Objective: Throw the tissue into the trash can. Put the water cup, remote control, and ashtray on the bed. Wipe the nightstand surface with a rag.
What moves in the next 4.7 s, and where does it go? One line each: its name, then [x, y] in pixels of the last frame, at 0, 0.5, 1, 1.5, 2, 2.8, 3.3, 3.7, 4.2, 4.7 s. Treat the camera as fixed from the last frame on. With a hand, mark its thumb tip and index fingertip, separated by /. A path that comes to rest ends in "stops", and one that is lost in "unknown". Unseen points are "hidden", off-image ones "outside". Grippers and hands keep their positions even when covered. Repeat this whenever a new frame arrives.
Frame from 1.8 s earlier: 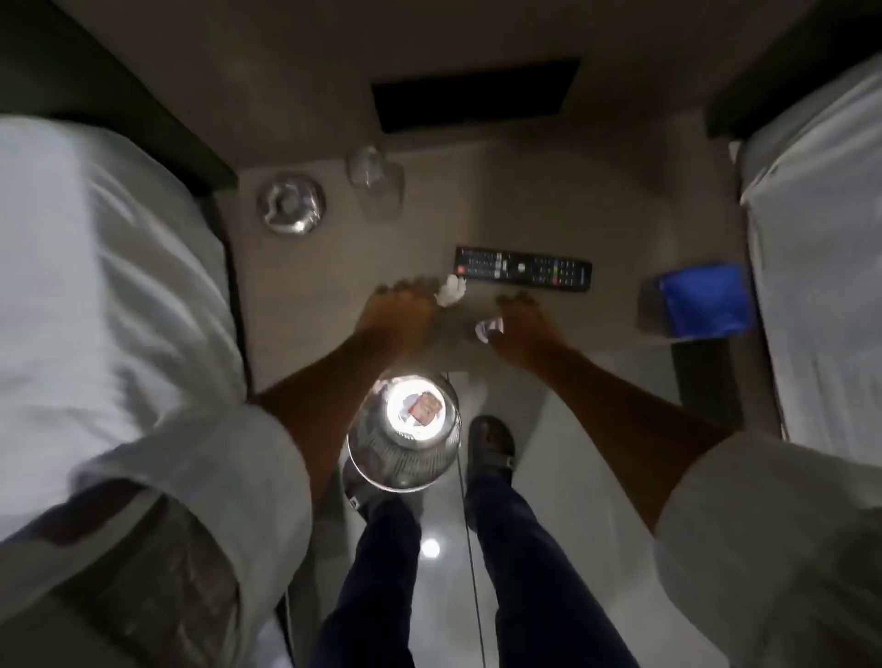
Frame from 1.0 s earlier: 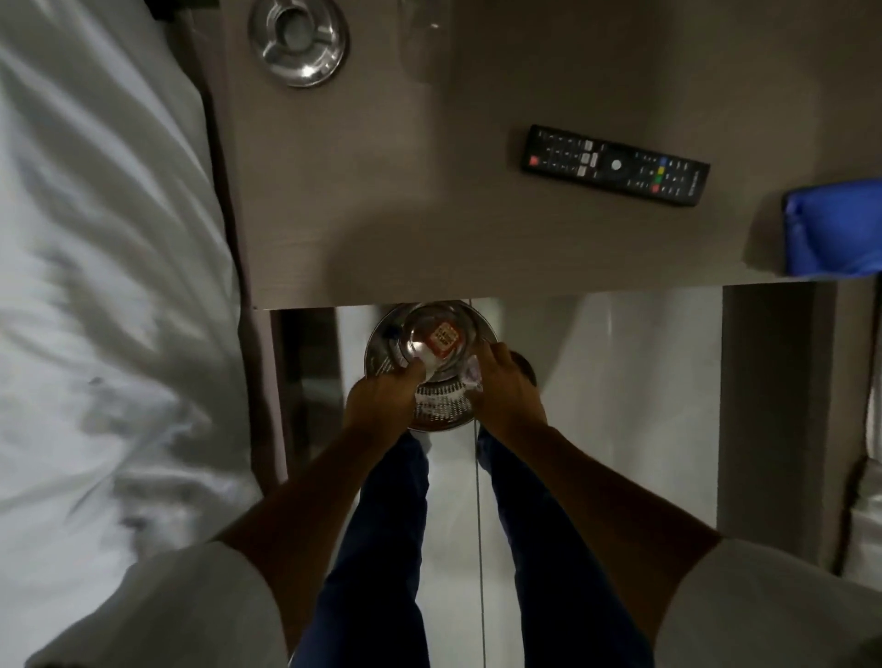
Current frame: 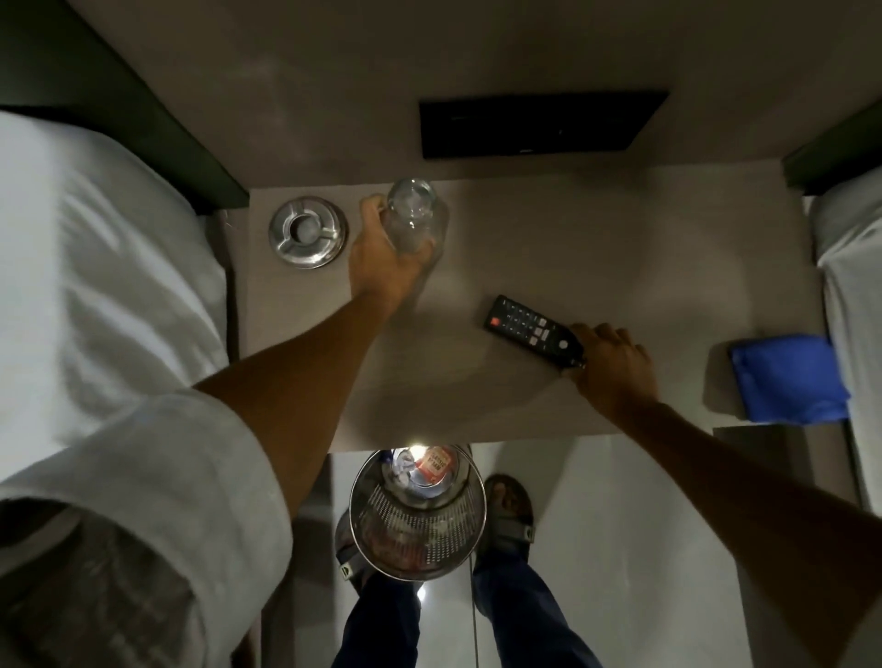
clear drinking glass: [411, 215] [302, 280] outside outside outside outside outside hidden hidden hidden
black remote control: [562, 344] [471, 342] outside outside stops
round metal ashtray: [307, 231] [307, 231] [307, 231] [307, 231] [316, 233] outside outside stops
blue folded rag: [787, 379] [787, 379] [787, 379] [787, 379] [787, 379] [787, 379] [787, 379] [787, 379] [682, 386] [779, 372]
left hand: [436, 239]/[391, 204] [333, 287]/[272, 263] outside outside [262, 309]/[250, 266] outside outside [490, 390]/[471, 357] [501, 369]/[478, 325] [500, 370]/[477, 325]
right hand: [566, 371]/[574, 327] [451, 370]/[480, 334] outside [39, 300]/[73, 303] [302, 233]/[344, 199] outside [169, 373]/[167, 335] [661, 405]/[692, 374] [644, 403]/[683, 366] [751, 375]/[788, 360]

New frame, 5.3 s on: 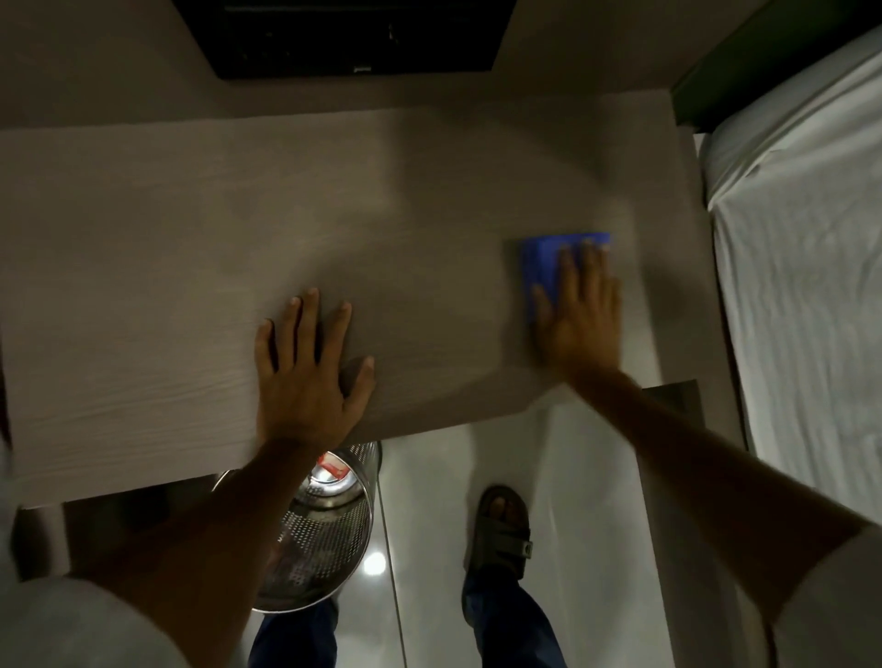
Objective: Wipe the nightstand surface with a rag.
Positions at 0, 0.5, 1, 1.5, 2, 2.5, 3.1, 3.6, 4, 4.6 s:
blue folded rag: [566, 273] [423, 244] [639, 131] [344, 156] [7, 182] [249, 277] [103, 432] [320, 455] [211, 483] outside
left hand: [363, 357]/[335, 304] [365, 368]/[338, 314] [369, 371]/[343, 316] [163, 385]/[137, 340] [125, 396]/[89, 343] [128, 472]/[88, 417] [85, 478]/[45, 433] [167, 459]/[123, 407] outside outside
right hand: [540, 292]/[570, 251] [398, 291]/[408, 229] [597, 150]/[641, 120] [330, 183]/[355, 134] [32, 226]/[43, 167] [251, 295]/[280, 249] [144, 462]/[142, 404] [300, 460]/[352, 396] [253, 496]/[246, 429] outside/[21, 551]

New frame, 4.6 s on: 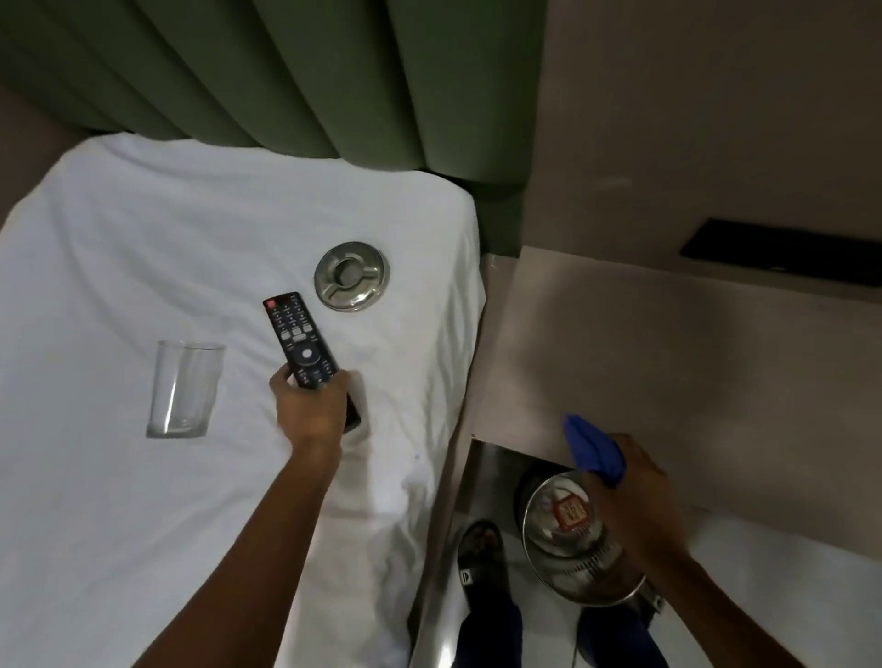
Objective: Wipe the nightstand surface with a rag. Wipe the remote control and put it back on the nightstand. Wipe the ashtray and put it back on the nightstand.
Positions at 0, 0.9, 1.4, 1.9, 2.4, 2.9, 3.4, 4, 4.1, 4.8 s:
black remote control: [310, 358] [736, 400] [751, 412] [744, 419] stops
round metal ashtray: [350, 275] [350, 275] [350, 275] [350, 275] [350, 275] [356, 279] [500, 322] [643, 360] [658, 336] [649, 296]
blue folded rag: [594, 450] [778, 425] [808, 512] [756, 509] [674, 421] [504, 348] [539, 279] [696, 345] [698, 353] [725, 390]
left hand: [350, 372]/[300, 365] [700, 362]/[753, 397] [768, 402]/[757, 410] [756, 409]/[725, 386] [569, 347]/[571, 320] [332, 280]/[332, 296] [493, 317]/[492, 303] [634, 361]/[645, 355] [642, 344]/[652, 338] [619, 312]/[623, 310]
right hand: [580, 452]/[590, 449] [772, 460]/[747, 409] [786, 532]/[768, 484] [743, 535]/[732, 481] [665, 435]/[680, 391] [499, 365]/[506, 325] [516, 318]/[524, 263] [674, 382]/[671, 341] [682, 383]/[673, 347] [721, 403]/[731, 374]

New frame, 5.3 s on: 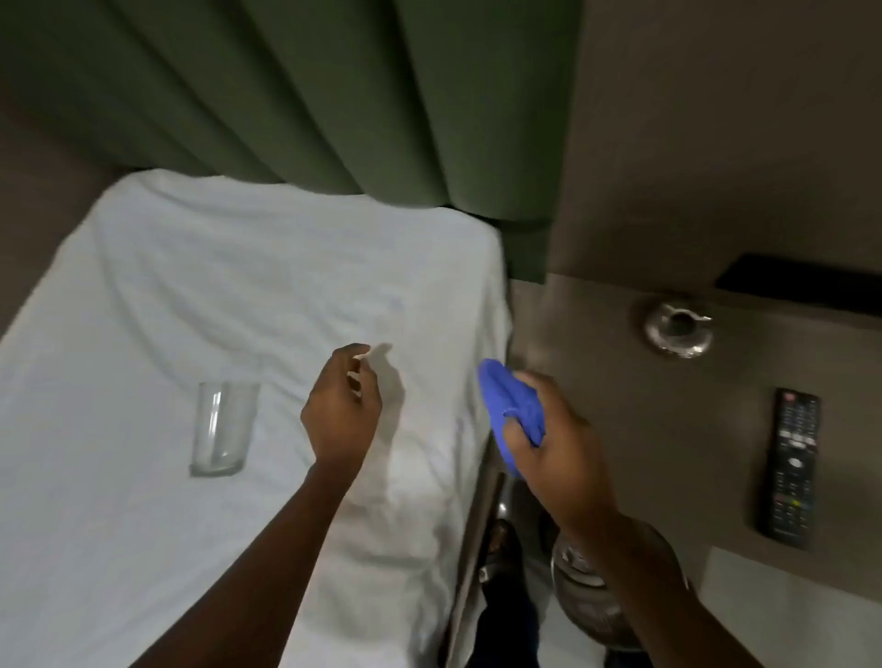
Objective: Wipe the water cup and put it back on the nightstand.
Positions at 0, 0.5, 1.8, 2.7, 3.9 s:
clear drinking glass: [223, 428] [227, 432] [582, 418] [598, 313] [653, 318]
blue folded rag: [510, 412] [357, 457] [619, 459] [734, 461] outside
left hand: [361, 359]/[362, 345] [259, 407]/[201, 359] [595, 478]/[564, 388] [587, 300]/[591, 313] outside
right hand: [509, 417]/[516, 377] [363, 470]/[357, 429] [633, 432]/[628, 417] [767, 444]/[743, 421] outside

